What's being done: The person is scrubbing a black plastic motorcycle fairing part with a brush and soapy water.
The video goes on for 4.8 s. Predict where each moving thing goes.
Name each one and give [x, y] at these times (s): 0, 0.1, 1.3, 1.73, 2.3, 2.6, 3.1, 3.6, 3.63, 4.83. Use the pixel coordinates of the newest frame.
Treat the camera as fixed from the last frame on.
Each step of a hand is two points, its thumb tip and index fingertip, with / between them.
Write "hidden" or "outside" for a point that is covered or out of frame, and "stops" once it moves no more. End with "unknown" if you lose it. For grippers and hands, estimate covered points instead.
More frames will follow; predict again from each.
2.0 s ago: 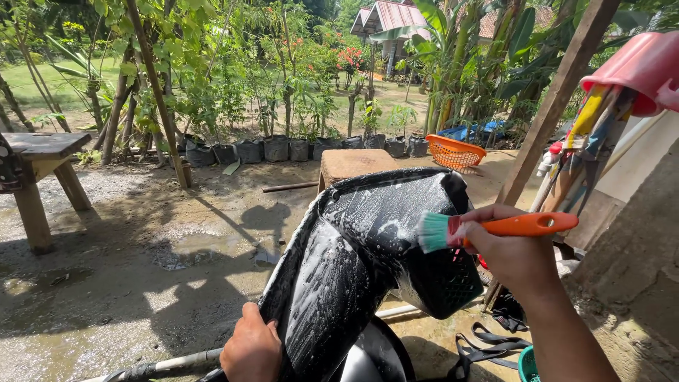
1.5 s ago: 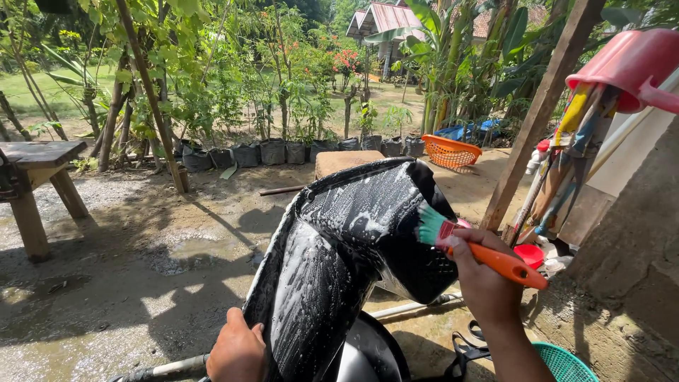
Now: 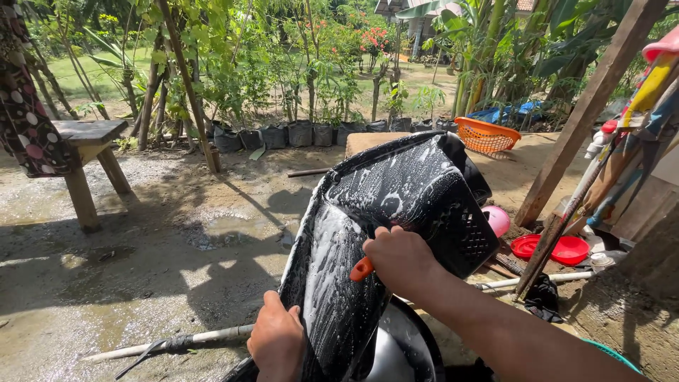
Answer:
black plastic motorcycle fairing: [366, 233] [354, 239] [367, 242] [365, 236] [364, 237] [361, 233] [356, 231] [336, 225] [334, 223] [213, 203]
orange-handled brush with green bristles: [367, 263] [368, 260] [482, 277] [460, 274] [465, 252] [492, 257] [488, 286] [420, 310] [417, 313] [367, 187]
left hand: [295, 306]/[277, 306] [295, 307]/[277, 306] [294, 312]/[275, 309] [293, 309]/[273, 309] [294, 311]/[272, 312] [295, 312]/[272, 315] [274, 295]/[265, 318] [246, 303]/[244, 329] [243, 304]/[242, 327] [235, 307]/[219, 322]
right hand: [387, 264]/[381, 258] [370, 264]/[367, 257] [480, 280]/[463, 266] [461, 264]/[445, 254] [447, 252]/[444, 241] [480, 245]/[477, 244] [482, 262]/[478, 263] [411, 283]/[400, 288] [406, 285]/[397, 291] [347, 184]/[363, 200]

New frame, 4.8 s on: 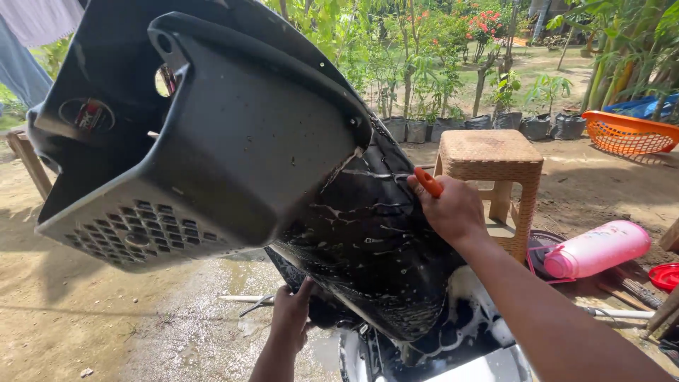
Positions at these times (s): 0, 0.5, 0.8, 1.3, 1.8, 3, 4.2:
black plastic motorcycle fairing: [297, 191] [306, 295] [341, 292] [362, 287] [360, 289] [374, 288] [376, 294]
orange-handled brush with green bristles: [431, 185] [421, 241] [444, 244] [449, 254] [449, 242] [540, 317] [493, 323]
right hand: [410, 181]/[427, 197] [396, 241]/[408, 244] [423, 246]/[423, 242] [426, 254]/[433, 251] [442, 236]/[452, 229] [534, 309]/[529, 309] [489, 317]/[485, 317]

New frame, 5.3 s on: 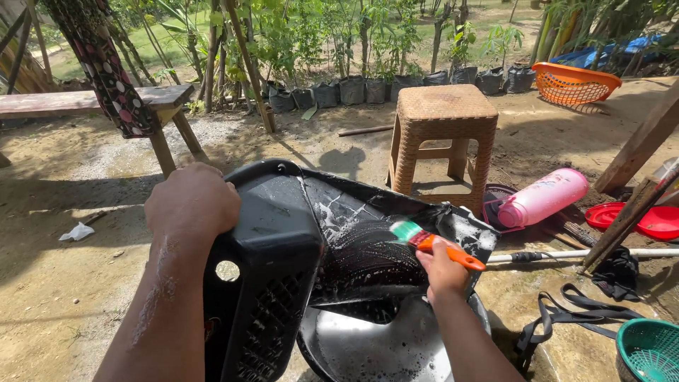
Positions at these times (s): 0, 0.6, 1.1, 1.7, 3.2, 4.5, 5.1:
orange-handled brush with green bristles: [435, 245] [455, 245] [482, 228] [465, 224] [419, 210] [461, 268] [424, 313]
left hand: [227, 191]/[216, 188] [230, 189]/[218, 186] [229, 191]/[217, 186] [231, 191]/[218, 193] [231, 190]/[219, 194] [229, 198]/[216, 195] [233, 205]/[213, 195]
right hand: [436, 238]/[432, 237] [454, 235]/[453, 233] [475, 226]/[476, 224] [460, 219]/[462, 216] [413, 204]/[413, 202] [459, 260]/[453, 260] [425, 308]/[418, 306]

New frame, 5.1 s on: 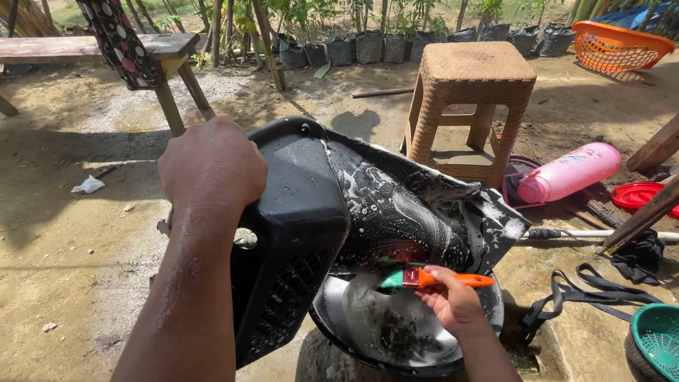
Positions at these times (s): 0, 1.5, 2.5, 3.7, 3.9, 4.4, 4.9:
orange-handled brush with green bristles: [435, 279] [373, 145] [359, 136] [382, 144] [439, 174] [442, 179] [393, 180]
left hand: [246, 158]/[225, 148] [248, 170]/[237, 179] [250, 166]/[238, 179] [254, 166]/[241, 177] stops
right hand: [436, 275]/[429, 272] [362, 145]/[361, 142] [354, 137]/[351, 137] [376, 143]/[373, 140] [434, 163]/[431, 163] [436, 171]/[432, 170] [387, 180]/[385, 174]

